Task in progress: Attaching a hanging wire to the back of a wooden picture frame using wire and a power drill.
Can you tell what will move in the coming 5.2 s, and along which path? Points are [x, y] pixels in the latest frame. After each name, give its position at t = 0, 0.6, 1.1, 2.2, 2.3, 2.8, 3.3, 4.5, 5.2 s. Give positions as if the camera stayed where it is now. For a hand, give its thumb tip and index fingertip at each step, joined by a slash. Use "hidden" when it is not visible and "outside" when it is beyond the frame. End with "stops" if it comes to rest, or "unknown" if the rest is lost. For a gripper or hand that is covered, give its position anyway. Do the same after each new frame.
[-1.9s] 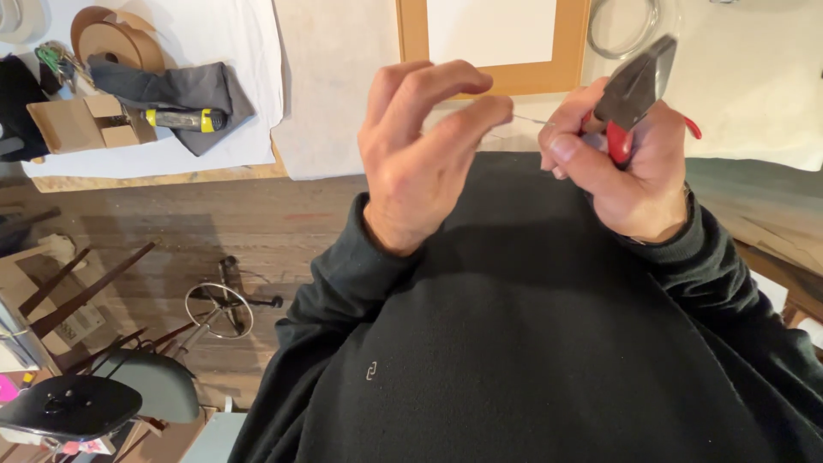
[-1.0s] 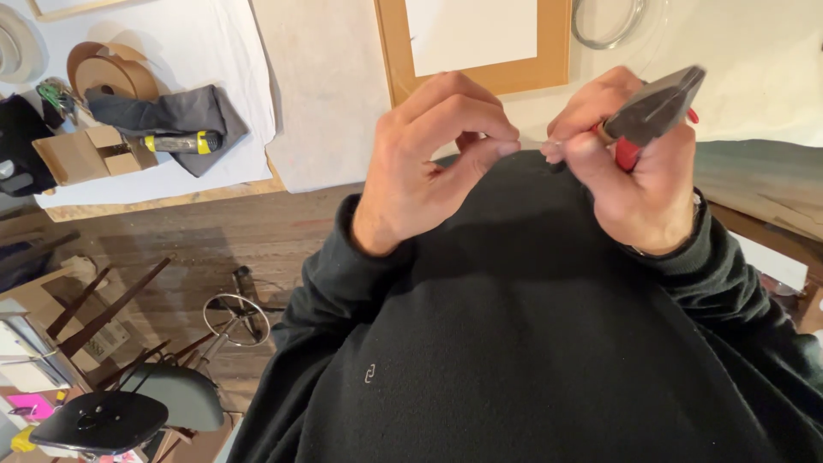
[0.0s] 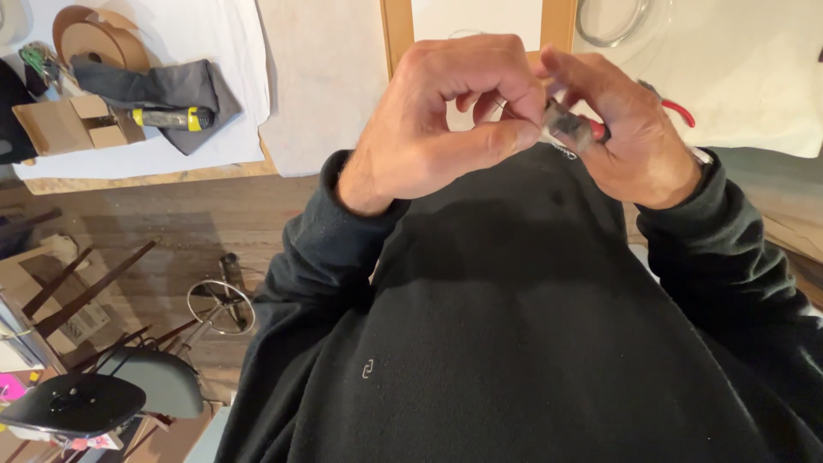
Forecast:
large pliers with red and black handles: [572, 125] [569, 123] [566, 141] [614, 89] [606, 92] [582, 108] [578, 113] [600, 106] [792, 86]
thin piece of hanging wire: [547, 141] [546, 148] [546, 162] [548, 131] [549, 129] [553, 130] [548, 135] [575, 131] [567, 79]
left hand: [522, 129]/[526, 132] [521, 145]/[519, 147] [526, 159]/[522, 154] [525, 138]/[516, 138] [526, 136]/[519, 133] [530, 137]/[531, 131] [525, 139]/[524, 135] [552, 129]/[558, 123] [544, 88]/[560, 79]
right hand: [549, 127]/[536, 67] [537, 152]/[549, 69] [539, 128]/[544, 93] [576, 84]/[622, 22] [589, 86]/[617, 28] [565, 76]/[587, 49] [571, 76]/[586, 59] [582, 69]/[602, 42] [757, 105]/[795, 91]

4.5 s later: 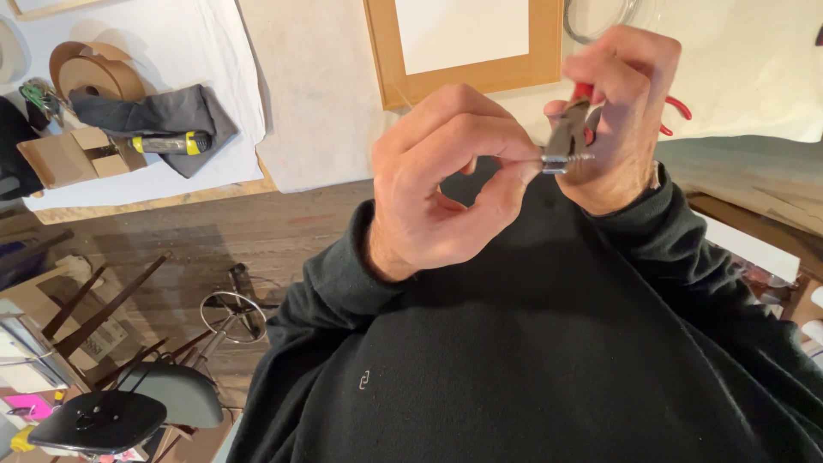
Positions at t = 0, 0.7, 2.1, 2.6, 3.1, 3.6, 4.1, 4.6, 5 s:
large pliers with red and black handles: [572, 125] [786, 67] [705, 103] [705, 103] [705, 103] [705, 103] [705, 103] [743, 86] [755, 118]
thin piece of hanging wire: [544, 159] [539, 99] [495, 108] [426, 139] [434, 152] [496, 162] [527, 143] [532, 138] [495, 164]
left hand: [522, 155]/[525, 154] [517, 107]/[530, 101] [478, 116]/[479, 109] [413, 148]/[407, 147] [421, 160]/[412, 158] [479, 163]/[477, 163] [503, 154]/[506, 149] [509, 150]/[507, 149] [478, 176]/[479, 173]
right hand: [557, 81]/[572, 58] [752, 88]/[789, 72] [526, 107]/[517, 95] [452, 132]/[458, 136] [666, 70]/[669, 59] [501, 158]/[515, 149] [741, 48]/[766, 36] [732, 91]/[755, 90] [793, 53]/[754, 80]

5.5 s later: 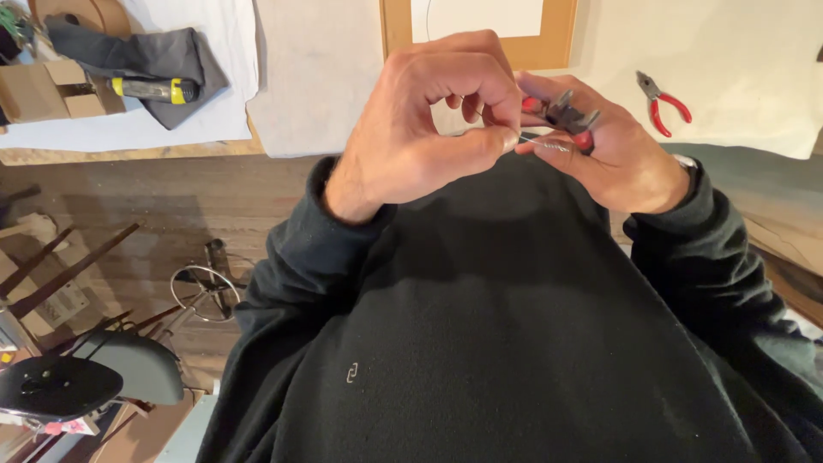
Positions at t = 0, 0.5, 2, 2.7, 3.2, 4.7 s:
large pliers with red and black handles: [563, 118] [525, 147] [555, 64] [548, 70] [549, 70] [560, 78]
thin piece of hanging wire: [527, 140] [503, 145] [525, 114] [520, 119] [521, 121] [531, 120]
left hand: [504, 133]/[499, 136] [482, 140]/[480, 144] [503, 121]/[496, 124] [502, 122]/[492, 122] [503, 123]/[492, 126] [511, 125]/[504, 126]
right hand: [539, 152]/[519, 87] [520, 165]/[493, 122] [548, 69]/[559, 39] [550, 59]/[561, 47] [553, 55]/[566, 44] [553, 69]/[572, 61]

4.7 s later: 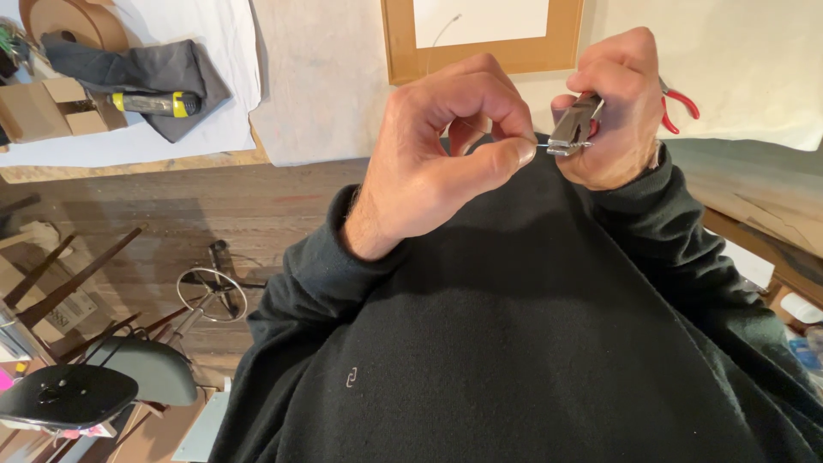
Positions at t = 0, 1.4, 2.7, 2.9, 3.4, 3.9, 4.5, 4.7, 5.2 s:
large pliers with red and black handles: [577, 122] [667, 110] [646, 62] [619, 63] [602, 70] [661, 34] outside stops
thin piece of hanging wire: [541, 145] [562, 114] [459, 62] [401, 85] [480, 89] [423, 58] [415, 30] [415, 32] [363, 42]
left hand: [521, 150]/[514, 152] [548, 110]/[555, 105] [326, 105]/[315, 85] [360, 109]/[337, 71] [450, 95]/[445, 89] [395, 81]/[402, 74] [393, 63]/[399, 55] [390, 64]/[398, 58] [352, 54]/[363, 55]
right hand: [558, 82]/[578, 76] [567, 118]/[586, 111] [602, 71]/[599, 77] [573, 75]/[569, 84] [558, 83]/[552, 87] [643, 30]/[619, 48] [545, 96]/[553, 92] [495, 112]/[508, 105] [513, 146]/[532, 157]

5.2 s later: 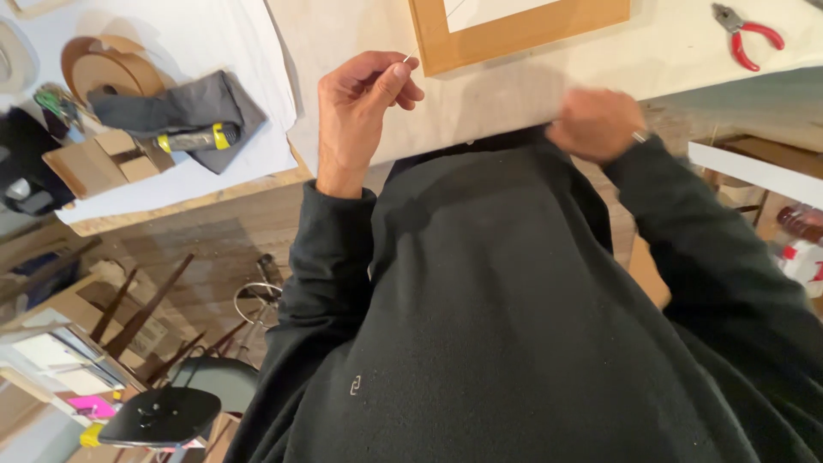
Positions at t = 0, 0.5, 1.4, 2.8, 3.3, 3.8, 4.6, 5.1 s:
thin piece of hanging wire: [414, 51] [458, 70] hidden hidden hidden hidden hidden hidden
wooden picture frame: [514, 15] [514, 15] [514, 15] hidden outside outside outside outside
left hand: [405, 66]/[414, 65] [442, 91]/[452, 97] outside outside outside outside [451, 72]/[439, 61] [436, 66]/[419, 48]
right hand: [564, 124]/[588, 133] [606, 111]/[644, 51] [710, 45]/[710, 32] unknown

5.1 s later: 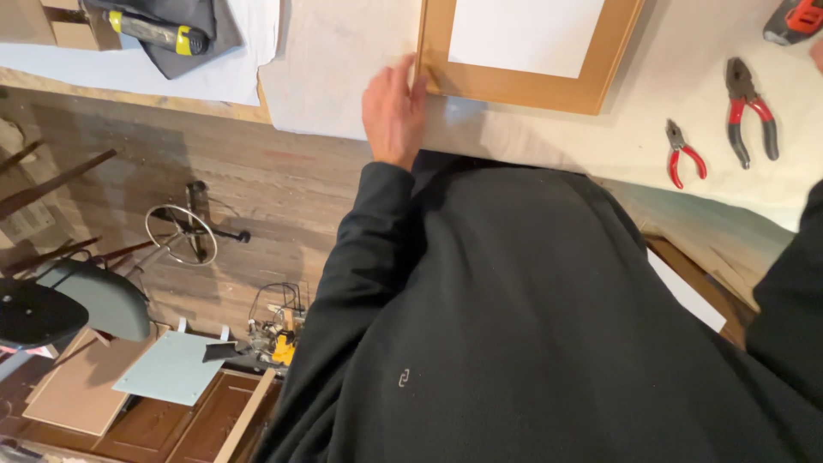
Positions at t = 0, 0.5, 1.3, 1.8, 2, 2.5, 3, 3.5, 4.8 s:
wooden picture frame: [527, 39] [534, 41] [534, 41] [530, 41] [530, 42] [538, 46] [521, 42] [541, 49] [541, 49]
orange and grey power drill: [796, 19] [662, 61] [455, 126] [475, 146] [481, 149] [544, 184] [616, 219] [660, 227] [660, 226]
left hand: [426, 77]/[415, 53] [463, 115]/[431, 56] [436, 123]/[436, 81] [456, 111]/[430, 45] [456, 104]/[431, 45] [476, 131]/[470, 75] [583, 124]/[601, 67] [603, 134]/[619, 79] [595, 144]/[610, 88]

